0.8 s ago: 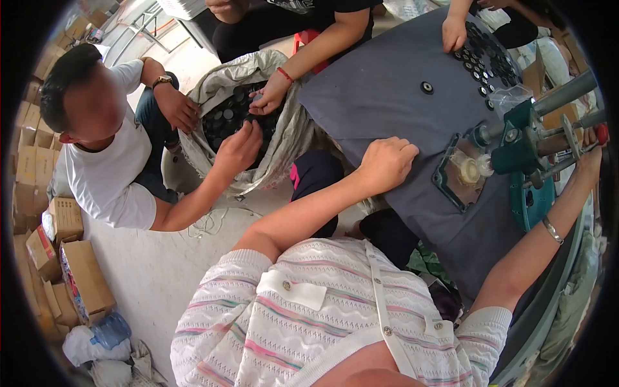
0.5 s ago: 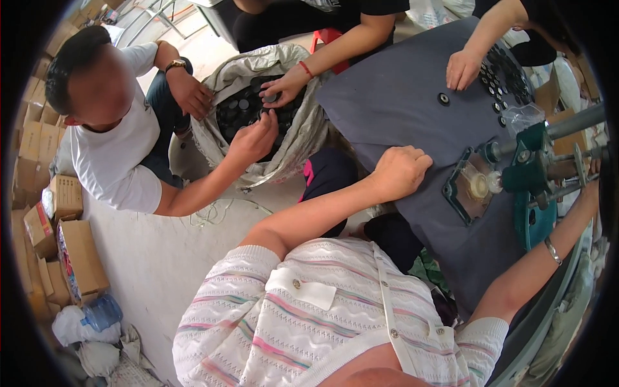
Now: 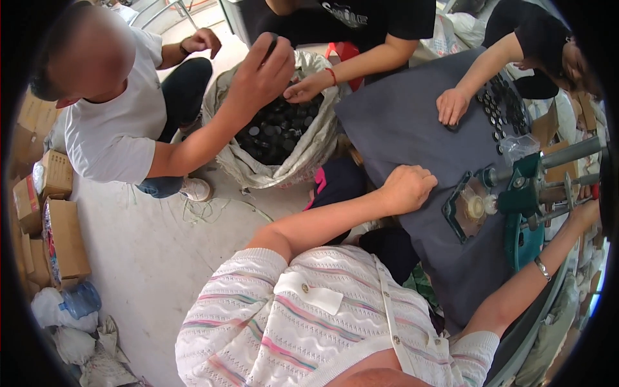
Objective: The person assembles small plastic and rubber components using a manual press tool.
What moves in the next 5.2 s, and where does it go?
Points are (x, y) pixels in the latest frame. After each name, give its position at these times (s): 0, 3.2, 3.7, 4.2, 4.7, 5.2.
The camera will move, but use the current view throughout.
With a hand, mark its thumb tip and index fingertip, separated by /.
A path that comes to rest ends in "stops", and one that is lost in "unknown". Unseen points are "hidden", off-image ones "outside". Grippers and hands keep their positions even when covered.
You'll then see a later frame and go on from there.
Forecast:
metal press lever with red knob: (571, 207) hidden hidden (561, 198) (564, 215) (565, 210)
left hand: (430, 190)/(432, 188) (356, 205)/(360, 171) unknown

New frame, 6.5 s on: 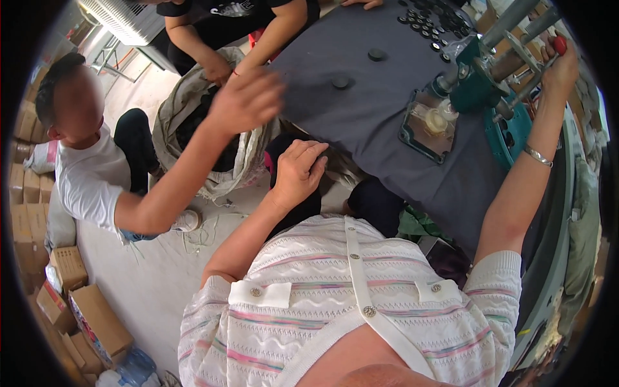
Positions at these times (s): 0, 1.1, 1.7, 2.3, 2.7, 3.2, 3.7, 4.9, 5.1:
metal press lever with red knob: (535, 79) (524, 90) (540, 100) (513, 146) (530, 79) (527, 82) (531, 84) (531, 119) (530, 160)
round black plastic cap: (340, 83) (432, 117) (428, 115) (419, 112) (384, 120) (431, 110) (380, 100) (326, 92) (341, 93)
left hand: (323, 160)/(326, 145) (429, 127)/(438, 81) (429, 132)/(433, 76) (418, 125)/(419, 71) (386, 126)/(392, 111) (435, 124)/(437, 84) (370, 100)/(380, 73) (314, 85)/(331, 82) (328, 86)/(345, 83)

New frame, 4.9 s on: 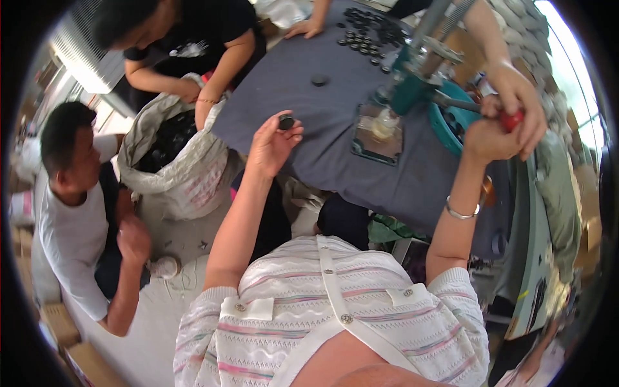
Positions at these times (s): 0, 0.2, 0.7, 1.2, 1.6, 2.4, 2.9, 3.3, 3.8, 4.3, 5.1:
metal press lever with red knob: (474, 107) (481, 144) (449, 170) (455, 150) (457, 146) (455, 146) (486, 110) (478, 87) (478, 85) (474, 85) (479, 88)
round black plastic cap: (285, 123) (298, 122) (303, 130) (305, 130) (309, 129) (312, 134) (315, 143) (320, 130) hidden hidden (315, 114)
round black plastic cap: hidden hidden hidden hidden hidden hidden hidden (285, 113) (313, 117) (345, 122) (378, 124)
left hand: (274, 118)/(289, 113) (287, 116)/(302, 112) (295, 125)/(304, 123) (301, 126)/(310, 123) (305, 126)/(312, 120) (311, 132)/(315, 125) (324, 146)/(322, 137) (328, 136)/(324, 119) (314, 116)/(309, 99) (348, 132)/(345, 98) (384, 135)/(376, 91)
right hand: (509, 108)/(511, 102) (487, 149)/(500, 141) (448, 206)/(445, 194) (463, 197)/(458, 186) (456, 204)/(450, 194) (454, 193)/(450, 186) (525, 95)/(510, 92) (525, 59)/(512, 55) (523, 44)/(512, 52) (517, 43)/(518, 50) (520, 58)/(515, 61)

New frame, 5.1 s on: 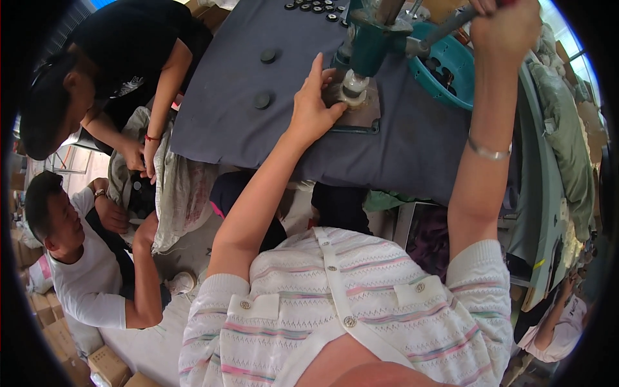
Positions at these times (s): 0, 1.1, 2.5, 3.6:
metal press lever with red knob: (455, 21) (437, 5) (435, 8) (449, 13)
round black plastic cap: (262, 101) (262, 101) (262, 101) (218, 121)
round black plastic cap: (332, 94) (334, 89) (229, 113) (220, 114)
left hand: (346, 103)/(320, 53) (346, 97)/(329, 55) (222, 104)/(231, 101) (230, 122)/(227, 97)

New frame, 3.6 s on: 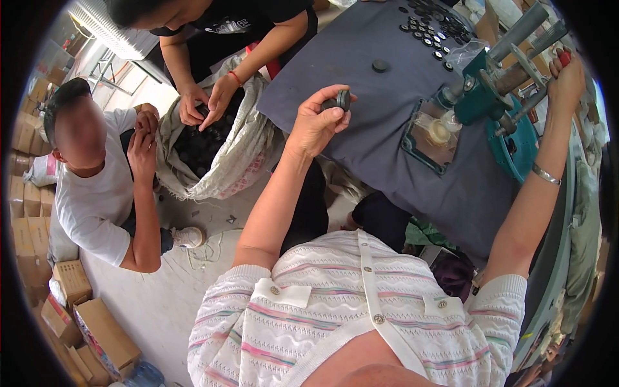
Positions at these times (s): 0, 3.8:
metal press lever with red knob: (535, 99) (547, 102)
round black plastic cap: (343, 100) (174, 142)
left hand: (343, 110)/(346, 87) (179, 141)/(172, 138)

